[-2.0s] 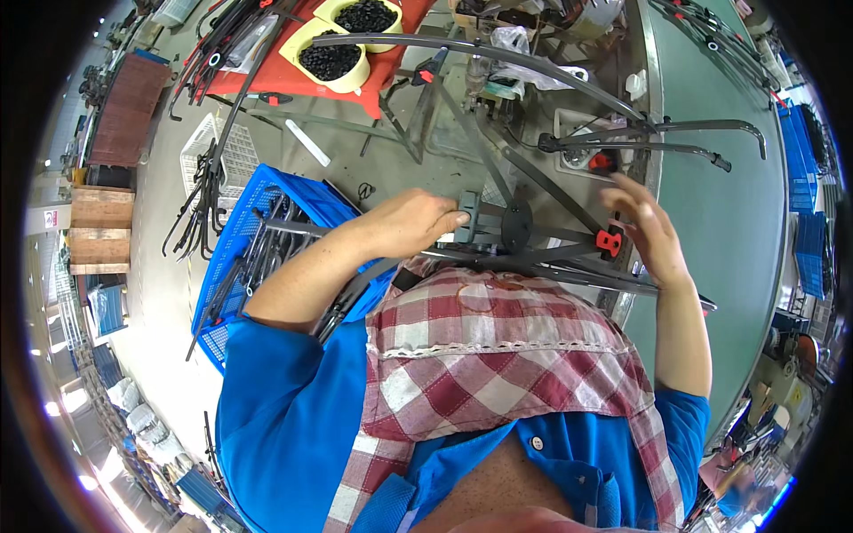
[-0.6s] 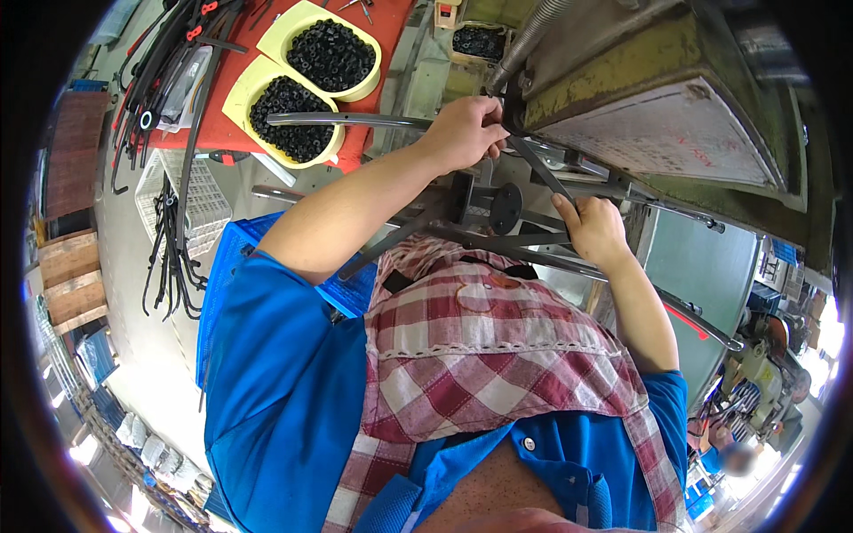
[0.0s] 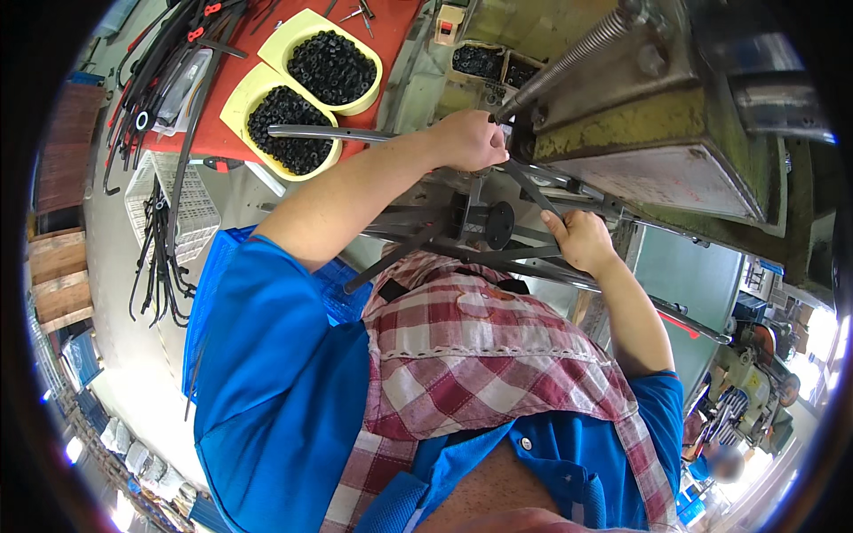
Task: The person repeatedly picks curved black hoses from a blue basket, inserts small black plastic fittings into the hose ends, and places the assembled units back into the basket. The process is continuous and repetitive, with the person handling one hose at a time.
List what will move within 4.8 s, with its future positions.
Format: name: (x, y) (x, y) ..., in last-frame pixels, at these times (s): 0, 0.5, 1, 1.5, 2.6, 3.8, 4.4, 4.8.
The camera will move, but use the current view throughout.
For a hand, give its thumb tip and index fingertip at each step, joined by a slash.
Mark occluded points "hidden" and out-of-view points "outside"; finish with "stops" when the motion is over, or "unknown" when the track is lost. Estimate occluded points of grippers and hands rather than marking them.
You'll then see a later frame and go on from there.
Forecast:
curved dark metal tube handle frame: (549, 173) (493, 182) (493, 182) (550, 243) (546, 246) (561, 228) (556, 217) (556, 217)
folding metal linkage frame with black disc and red clips: (498, 227) (500, 259) (503, 302) (529, 327) (566, 340) (576, 307) stops
left hand: (502, 159)/(489, 154) (476, 75)/(474, 79) (474, 93)/(474, 93) (491, 121)/(488, 112) (456, 226)/(436, 206) (503, 219)/(491, 168) (310, 170)/(310, 160) (296, 169)/(294, 168)
right hand: (543, 216)/(564, 231) (550, 241)/(572, 240) (556, 269)/(574, 289) (573, 294)/(588, 276) (604, 311)/(620, 327) (616, 289)/(623, 309) (569, 142)/(575, 137) (556, 114)/(559, 110)

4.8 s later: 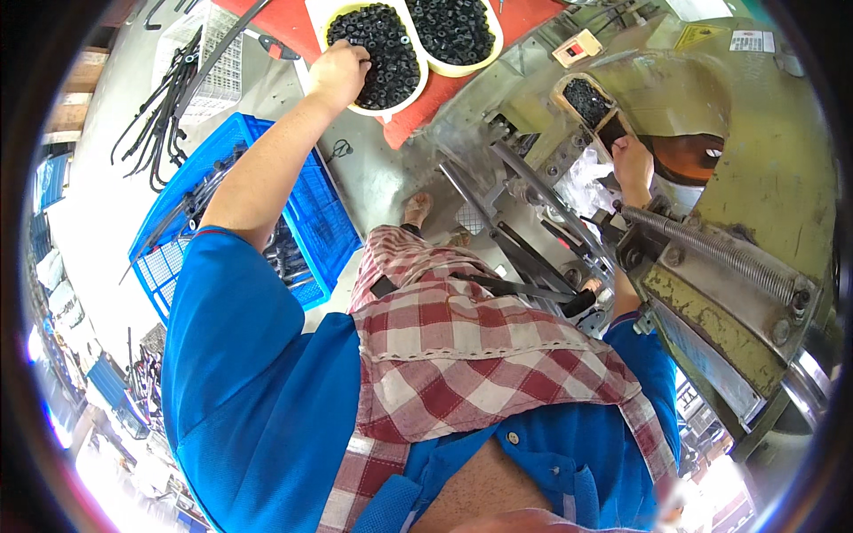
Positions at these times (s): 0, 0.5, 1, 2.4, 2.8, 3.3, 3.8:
curved dark metal tube handle frame: (573, 224) (594, 236) (594, 234) (598, 217) (598, 213) (601, 213) (594, 222)
folding metal linkage frame with black disc and red clips: (573, 300) (573, 300) (573, 300) (582, 338) (590, 338) (593, 320) (567, 312)
left hand: (366, 61)/(364, 59) (571, 217)/(570, 208) (565, 218)/(559, 200) (560, 183)/(550, 176) (558, 179)/(549, 172) (560, 196)/(553, 174) (497, 253)/(497, 244)
right hand: (615, 146)/(619, 144) (618, 146)/(620, 142) (631, 132)/(636, 135) (594, 248)/(596, 249) (589, 249)/(592, 249) (597, 232)/(600, 232) (544, 187)/(547, 186)

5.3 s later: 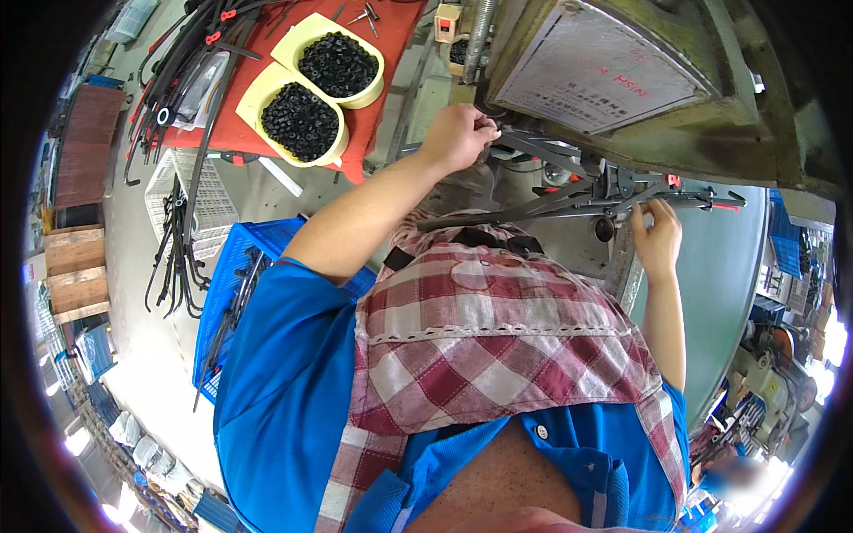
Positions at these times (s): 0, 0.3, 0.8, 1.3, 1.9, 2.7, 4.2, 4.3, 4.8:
curved dark metal tube handle frame: (586, 163) (590, 169) (588, 173) (584, 181) (589, 172) hidden hidden hidden hidden
folding metal linkage frame with black disc and red clips: (600, 197) (605, 195) (615, 223) (616, 243) (618, 243) hidden hidden hidden hidden
left hand: (498, 134)/(490, 134) (498, 132)/(492, 133) (497, 129)/(478, 139) (534, 154)/(524, 189) (547, 151)/(551, 155) (605, 235)/(600, 226) (384, 303)/(383, 299) (373, 308)/(372, 304) (297, 314)/(283, 304)
right hand: (634, 208)/(642, 212) (622, 217)/(646, 182) (601, 272)/(619, 247) (594, 294)/(619, 272) (594, 294)/(618, 273) (664, 160)/(668, 161) (507, 109)/(511, 106) (504, 116)/(509, 111) (529, 169)/(543, 182)

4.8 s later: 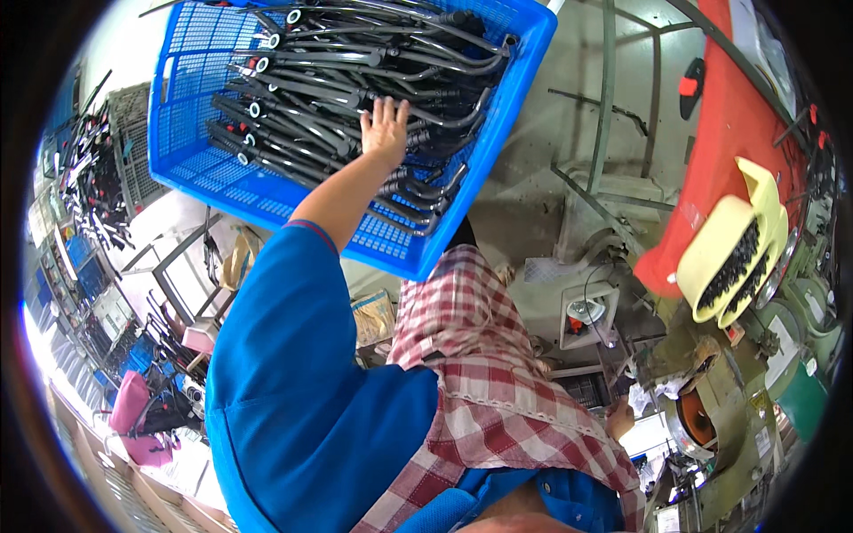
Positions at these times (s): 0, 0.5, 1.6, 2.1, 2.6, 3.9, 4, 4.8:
curved dark metal tube handle frame: (373, 104) (384, 84) (583, 374) (628, 392) (633, 397) (595, 315) (595, 313) (618, 368)
left hand: (396, 131)/(403, 100) (395, 105)/(409, 82) (546, 335)/(554, 327) (641, 359)/(655, 343) (665, 399)/(676, 397) (711, 241)/(712, 226) (713, 249)/(714, 232) (657, 345)/(658, 333)
right hand: (627, 395)/(617, 404) (593, 362)/(589, 364) (605, 405)/(603, 401) (604, 447)/(601, 441) (592, 461)/(586, 455) (589, 432)/(585, 426) stops

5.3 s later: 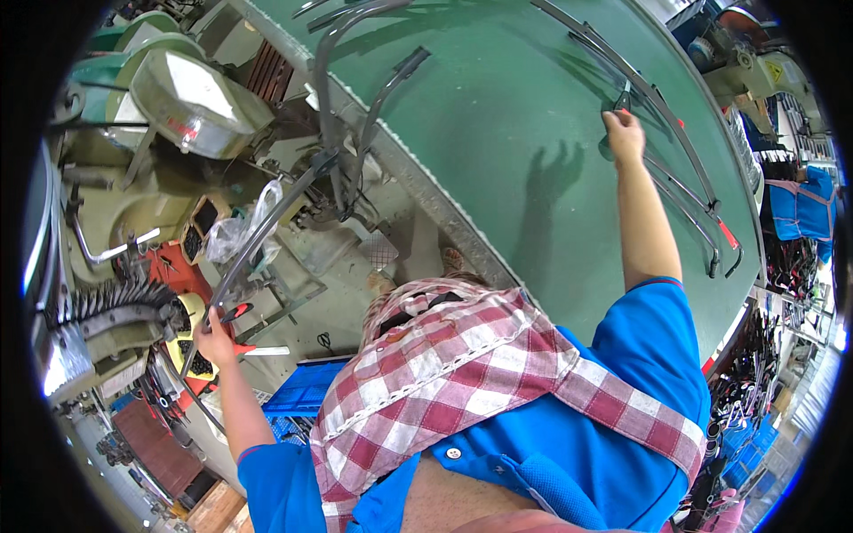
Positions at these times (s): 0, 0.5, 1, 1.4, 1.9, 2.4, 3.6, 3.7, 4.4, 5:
curved dark metal tube handle frame: (283, 207) (260, 209) (260, 209) (260, 209) (260, 209) (260, 209) (245, 241) (250, 236) (234, 271) (253, 247)
folding metal linkage frame with black disc and red clips: (633, 140) (629, 118) (597, 196) (572, 249) (428, 249) (269, 334) (219, 340) (223, 338) (236, 329) (247, 314)
left hand: (214, 310)/(212, 317) (302, 261)/(292, 253) (479, 183)/(472, 159) (473, 226)/(457, 208) (358, 305)/(345, 298) (296, 366)/(281, 363) (207, 285)/(210, 284) (208, 278)/(212, 275) (180, 225)/(187, 223) (212, 279)/(211, 273)
right hand: (606, 114)/(615, 114) (651, 108)/(666, 111) (595, 245)/(609, 241) (643, 235)/(636, 242) (545, 189)/(544, 202) (337, 255)/(366, 242) (244, 278)/(277, 265) (246, 277)/(279, 264) (256, 273)/(287, 256) (274, 262)/(308, 254)

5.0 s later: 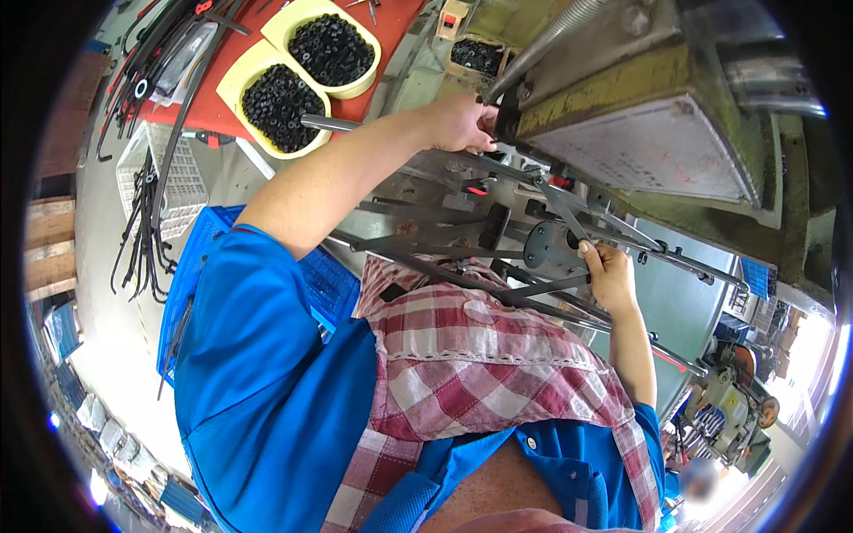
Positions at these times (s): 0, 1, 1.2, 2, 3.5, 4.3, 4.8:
curved dark metal tube handle frame: (560, 196) (554, 178) (558, 178) (559, 178) (553, 154) (557, 150) (544, 142)
folding metal linkage frame with black disc and red clips: (544, 248) (588, 257) (591, 259) (582, 243) (582, 243) (522, 204) (522, 229)
left hand: (490, 144)/(489, 137) (487, 154)/(475, 128) (496, 152)/(502, 118) (303, 126)/(301, 119) (494, 149)/(485, 139) (456, 140)/(445, 126) (458, 139)/(445, 126)
right hand: (582, 242)/(594, 266) (625, 263)/(635, 290) (626, 266)/(634, 294) (606, 112)/(611, 114) (515, 236)/(516, 228) (566, 299)/(574, 299) (598, 275)/(606, 275)

